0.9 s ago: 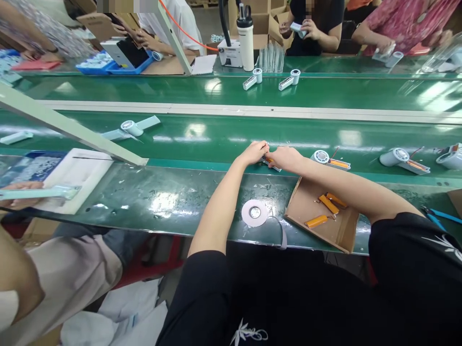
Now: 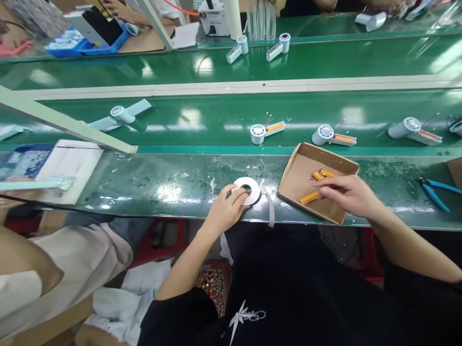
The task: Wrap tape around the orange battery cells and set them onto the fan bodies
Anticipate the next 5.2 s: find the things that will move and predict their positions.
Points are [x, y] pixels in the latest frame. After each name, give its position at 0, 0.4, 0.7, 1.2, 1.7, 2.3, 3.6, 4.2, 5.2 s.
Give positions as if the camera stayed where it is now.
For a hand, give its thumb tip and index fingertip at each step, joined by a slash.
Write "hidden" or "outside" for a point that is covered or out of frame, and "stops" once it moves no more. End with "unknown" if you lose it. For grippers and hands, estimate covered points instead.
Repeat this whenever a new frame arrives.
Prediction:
white tape roll: [246, 190] [250, 189] [254, 190] [277, 205] [275, 198] [291, 210] [260, 185] stops
orange battery cell: [310, 198] [310, 198] [307, 199] [319, 177] [299, 190] [326, 188] [336, 162] [332, 167] [272, 121]
light blue fan body: [128, 113] [128, 113] [128, 113] [128, 113] [128, 113] [128, 113] [161, 102] [232, 109] [265, 126]
left hand: [246, 205]/[251, 198] [252, 204]/[254, 198] [255, 208]/[258, 201] [271, 215]/[281, 209] [271, 210]/[282, 202] [300, 232]/[308, 225] [165, 114]/[162, 108] [219, 122]/[227, 119] [264, 118]/[265, 119]
right hand: [314, 193]/[310, 194] [291, 258]/[302, 256] [305, 199]/[300, 195] [317, 188]/[323, 178] [300, 214]/[300, 198] [328, 192]/[343, 164] [332, 165]/[346, 159] [332, 166]/[343, 160] [273, 128]/[269, 120]

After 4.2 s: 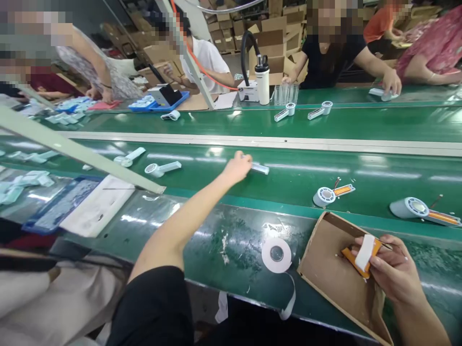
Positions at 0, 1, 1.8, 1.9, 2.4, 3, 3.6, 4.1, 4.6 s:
white tape roll: [276, 255] [276, 255] [277, 256] [269, 257] [264, 263] [261, 272] [299, 301] [308, 303] [298, 297]
orange battery cell: [369, 254] [294, 181] [358, 234] stops
orange battery cell: [352, 259] [352, 259] [352, 259] [352, 259] [352, 259] [345, 251] [341, 314] [362, 301] [377, 280]
light blue fan body: [256, 167] [287, 184] [300, 192] stops
left hand: [242, 172]/[249, 169] [286, 173]/[286, 173] [272, 263]/[278, 250] [263, 267]/[271, 257] [260, 276]/[265, 269] [254, 279]/[263, 276] [286, 299]/[307, 304] [293, 309]/[318, 319] [290, 302]/[313, 310]
right hand: [368, 251]/[381, 242] [294, 185]/[290, 176] [353, 262]/[340, 251] [364, 286]/[351, 277] outside [346, 256]/[341, 245] [332, 309]/[329, 303] [351, 292]/[344, 282] [342, 277]/[340, 238]

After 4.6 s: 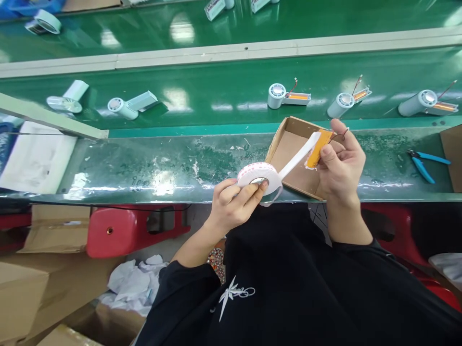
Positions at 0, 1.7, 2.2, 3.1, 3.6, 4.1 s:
white tape roll: [258, 179] [216, 167] [212, 167] stops
orange battery cell: [319, 149] [350, 137] [316, 110] [262, 69] [254, 92] [259, 101]
light blue fan body: [131, 105] [131, 105] [141, 91] [232, 94] [237, 96] [244, 97]
left hand: [256, 190]/[271, 186] [224, 184]/[226, 176] [169, 106]/[164, 104] [239, 108]/[241, 110] [243, 97]/[246, 98] [248, 93]/[253, 93]
right hand: [293, 156]/[297, 132] [340, 151]/[374, 116] unknown

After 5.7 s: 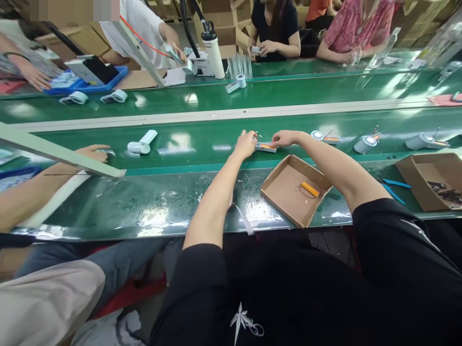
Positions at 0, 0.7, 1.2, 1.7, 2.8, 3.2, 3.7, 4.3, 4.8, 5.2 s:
white tape roll: hidden [231, 210] [234, 201] [261, 211] [223, 192] stops
orange battery cell: [266, 147] [304, 114] stops
orange battery cell: [310, 189] [310, 189] [306, 186] [292, 197] [351, 167] [341, 173] [341, 174] [336, 175] [323, 151] [333, 151]
light blue fan body: [260, 145] [295, 111] stops
light blue fan body: [143, 143] [143, 143] [143, 143] [143, 143] [143, 143] [143, 143] [181, 128] [255, 131] [260, 130] [262, 133]
left hand: [254, 140]/[257, 136] [245, 224]/[236, 214] [241, 215]/[237, 210] [253, 222]/[266, 216] [228, 204]/[227, 196] [184, 159]/[176, 151] [183, 142]/[171, 137] [247, 151]/[251, 152] [255, 149]/[254, 150] [259, 145]/[259, 146]
right hand: [269, 146]/[271, 146] [258, 225]/[262, 219] [297, 190]/[299, 186] [290, 199]/[283, 184] [352, 163]/[358, 150] [338, 167]/[338, 167] [340, 168]/[339, 168] [335, 170]/[334, 170] [316, 149]/[313, 146] [328, 145]/[323, 145]

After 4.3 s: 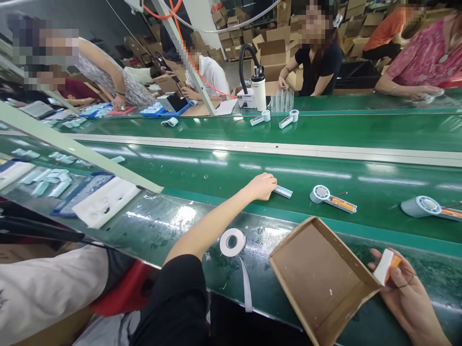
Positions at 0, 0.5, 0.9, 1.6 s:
orange battery cell: [389, 266] [368, 229] [384, 236] [299, 189]
light blue fan body: [277, 189] [282, 192] [285, 193] [292, 196]
left hand: [270, 193]/[274, 194] [279, 192]/[277, 193] [284, 189]/[284, 190] [294, 181]/[292, 184]
right hand: [388, 262]/[384, 253] [358, 225]/[353, 214] [379, 228]/[369, 216] [298, 191]/[297, 182]

